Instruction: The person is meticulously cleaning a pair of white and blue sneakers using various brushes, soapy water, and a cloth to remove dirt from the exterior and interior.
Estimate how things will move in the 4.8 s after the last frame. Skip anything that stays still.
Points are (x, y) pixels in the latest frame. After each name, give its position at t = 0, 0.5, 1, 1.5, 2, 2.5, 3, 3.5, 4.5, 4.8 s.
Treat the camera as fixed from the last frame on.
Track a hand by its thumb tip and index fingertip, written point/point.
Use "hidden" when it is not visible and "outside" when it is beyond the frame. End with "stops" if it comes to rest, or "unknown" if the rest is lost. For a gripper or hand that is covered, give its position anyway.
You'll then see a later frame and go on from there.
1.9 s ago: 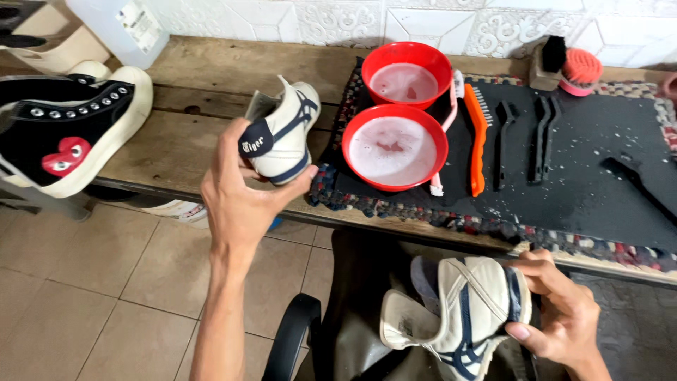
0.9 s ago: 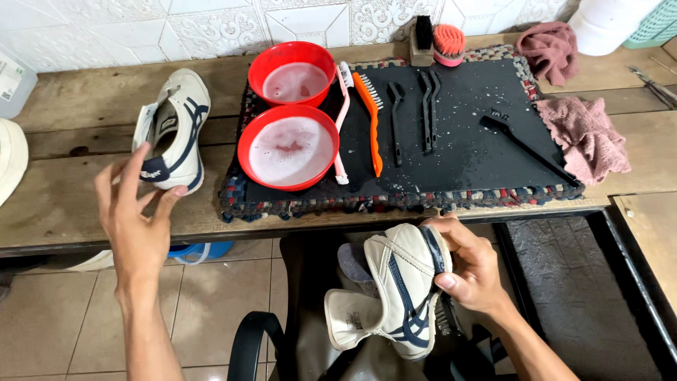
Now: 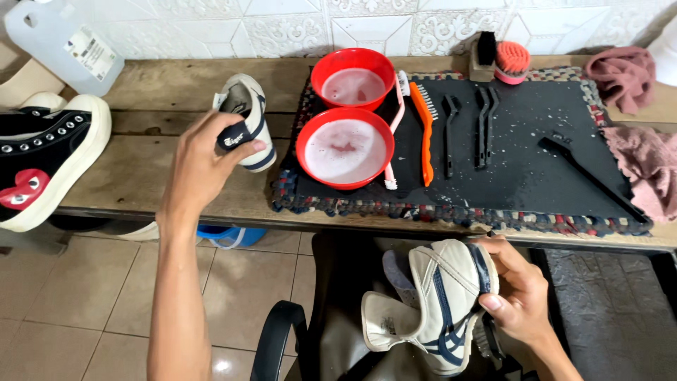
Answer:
white and navy Tiger sneaker: (244, 121) (259, 122) (240, 112) (249, 113) stops
white and navy Tiger sneaker: (442, 305) (430, 301) (423, 296) (414, 284) (425, 290) (433, 289) (443, 295) (435, 295) (421, 285) (444, 291)
black cleaning brush with grey tip: (488, 334) (476, 330) (465, 325) (456, 316) (478, 317) (512, 304) (559, 284) (537, 166) (531, 242) (572, 253)
left hand: (264, 143)/(245, 128) (281, 116)/(259, 111) (252, 146)/(238, 131) (379, 279)/(356, 236) (454, 318)/(422, 272) (452, 294)/(426, 271) (474, 306)/(446, 290) (446, 286)/(405, 258) (444, 268)/(420, 254) (466, 280)/(436, 255)
right hand: (488, 296)/(471, 247) (471, 292)/(456, 246) (463, 294)/(454, 245) (440, 316)/(454, 253) (446, 332)/(464, 274) (488, 337)/(486, 278) (503, 285)/(534, 302) (528, 180)/(535, 162) (497, 286)/(510, 262) (526, 285)/(544, 260)

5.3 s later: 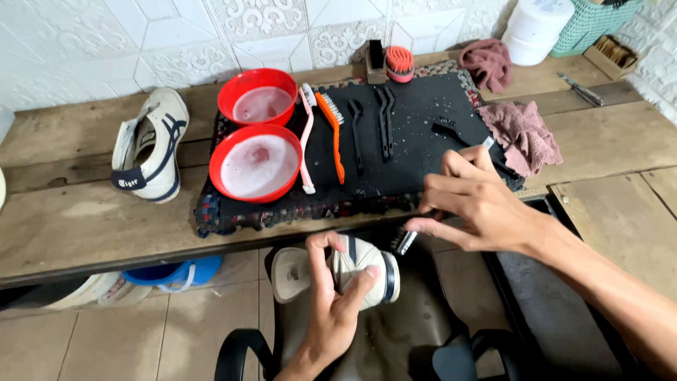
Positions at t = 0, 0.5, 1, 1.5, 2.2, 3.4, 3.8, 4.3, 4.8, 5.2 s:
white and navy Tiger sneaker: (355, 272) (353, 274) (348, 273) (345, 273) (350, 275) (343, 265) (342, 256) (362, 274) stops
black cleaning brush with grey tip: (442, 199) (438, 203) (430, 240) (436, 233) (432, 212) (306, 148) (366, 122) (433, 200) (439, 191) (463, 172)
left hand: (367, 270)/(342, 253) (363, 275)/(338, 258) (359, 273)/(333, 255) (350, 275)/(326, 256) (356, 287)/(330, 265) (363, 294)/(327, 269) (343, 254)/(321, 226) (368, 239)/(356, 216) (363, 223)/(350, 203) (369, 244)/(356, 226)
right hand: (410, 231)/(428, 214) (409, 230)/(421, 213) (400, 283)/(417, 259) (407, 262)/(421, 242) (401, 237)/(416, 222) (307, 147)/(283, 146) (357, 125)/(357, 126) (408, 192)/(443, 217) (407, 195)/(442, 215) (444, 163)/(468, 190)

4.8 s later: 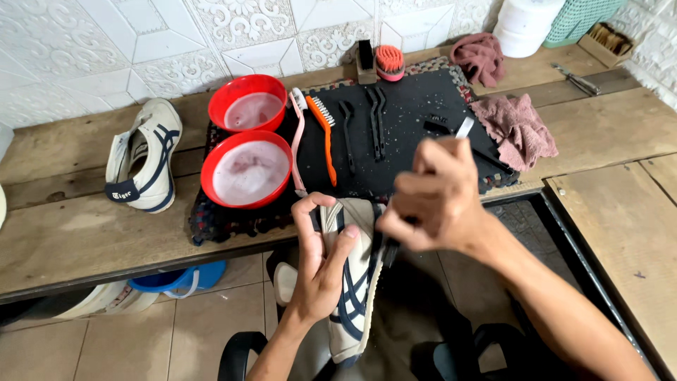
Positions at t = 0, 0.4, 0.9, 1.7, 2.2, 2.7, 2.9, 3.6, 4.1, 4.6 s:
white and navy Tiger sneaker: (349, 277) (349, 281) (350, 279) (352, 285) (347, 286) (348, 286) (346, 283) (346, 290) (338, 293) (329, 283)
black cleaning brush with grey tip: (423, 196) (447, 176) (425, 202) (433, 200) (430, 207) (431, 202) (429, 187) (422, 246) (388, 161) (276, 93)
left hand: (351, 229)/(337, 210) (357, 250)/(344, 232) (359, 252)/(340, 231) (355, 265)/(335, 249) (348, 267)/(331, 255) (348, 270)/(331, 258) (345, 269)/(328, 255) (347, 291)/(328, 277) (337, 266)/(320, 257) (319, 249)/(306, 239)
right hand: (391, 200)/(427, 220) (428, 167)/(452, 194) (397, 206)/(427, 225) (411, 195)/(437, 211) (410, 195)/(433, 222) (413, 191)/(432, 217) (415, 173)/(436, 201) (402, 238)/(420, 261) (363, 150)/(388, 169) (274, 93)/(258, 95)

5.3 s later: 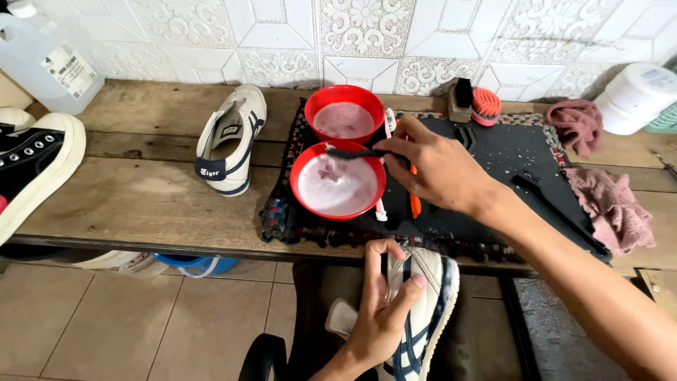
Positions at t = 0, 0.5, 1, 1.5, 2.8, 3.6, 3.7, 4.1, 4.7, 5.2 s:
white and navy Tiger sneaker: (417, 312) (429, 320) (445, 328) (446, 330) (443, 329) (439, 326) (439, 328) (436, 326) (428, 318) (446, 318)
black cleaning brush with grey tip: (385, 152) (526, 228) (544, 280) (546, 283) (553, 274) (556, 273) (535, 303) (510, 184) (414, 157) (567, 225)
left hand: (419, 280)/(403, 266) (432, 270)/(419, 256) (460, 283)/(443, 267) (464, 288)/(448, 270) (454, 289)/(438, 274) (443, 281)/(426, 267) (445, 284)/(427, 271) (429, 274)/(416, 265) (421, 254)/(405, 245) (444, 247)/(428, 238)
right hand: (386, 162)/(376, 146) (493, 268)/(511, 232) (503, 320)/(530, 292) (499, 320)/(532, 292) (516, 310)/(540, 276) (514, 290)/(551, 269) (494, 316)/(538, 298) (496, 203)/(514, 171) (434, 171)/(407, 154) (512, 255)/(529, 235)

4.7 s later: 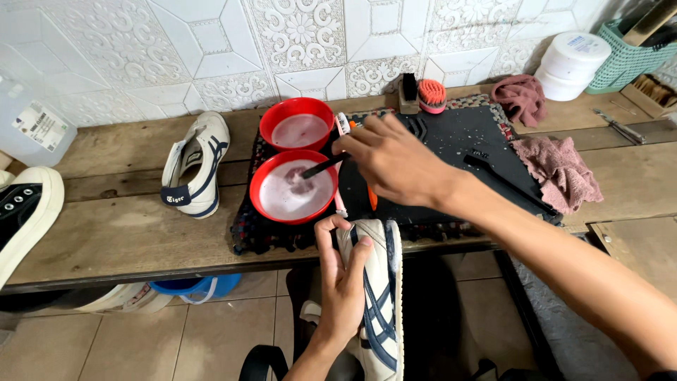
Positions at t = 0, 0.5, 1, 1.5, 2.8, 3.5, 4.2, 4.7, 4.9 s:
white and navy Tiger sneaker: (374, 297) (388, 294) (391, 296) (392, 298) (378, 296) (383, 290) (401, 296) (407, 294) (400, 290)
black cleaning brush with grey tip: (347, 155) (474, 193) (478, 202) (472, 211) (429, 312) (334, 163) (475, 230) (499, 210) (486, 224)
left hand: (361, 241)/(348, 235) (378, 230)/(364, 225) (384, 235)/(373, 226) (384, 238)/(372, 231) (367, 281)/(347, 242) (380, 261)/(375, 233) (410, 256)/(408, 227) (415, 253)/(418, 228) (407, 242)/(404, 216)
right hand: (367, 164)/(340, 153) (433, 228)/(446, 207) (437, 236)/(459, 219) (433, 250)/(447, 230) (414, 309)/(397, 298) (354, 169)/(313, 157) (429, 230)/(472, 244) (454, 210)/(490, 228) (444, 227)/(473, 239)

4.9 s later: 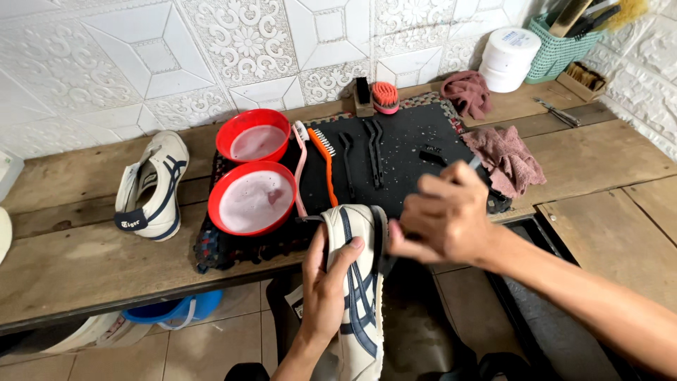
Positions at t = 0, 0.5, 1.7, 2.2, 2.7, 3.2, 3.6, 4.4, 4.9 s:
white and navy Tiger sneaker: (357, 289) (355, 291) (346, 285) (352, 284) (351, 285) (350, 284) (352, 284) (351, 287) (341, 286)
black cleaning brush with grey tip: (427, 217) (415, 183) (408, 176) (414, 240) (418, 232) (423, 223) (437, 196) (429, 196) (399, 228)
left hand: (359, 242)/(357, 217) (354, 241)/(352, 216) (340, 230)/(339, 210) (352, 232)/(351, 208) (354, 230)/(351, 204) (351, 228)/(350, 205) (354, 228)/(352, 205) (349, 234)/(347, 210) (338, 232)/(336, 208)
right hand: (388, 223)/(418, 232) (387, 173)/(411, 189) (393, 209)/(380, 193) (394, 276)/(391, 269) (393, 269)/(394, 259) (393, 258)/(394, 251) (400, 243)/(401, 236) (400, 226)/(407, 213) (375, 266)/(374, 255)

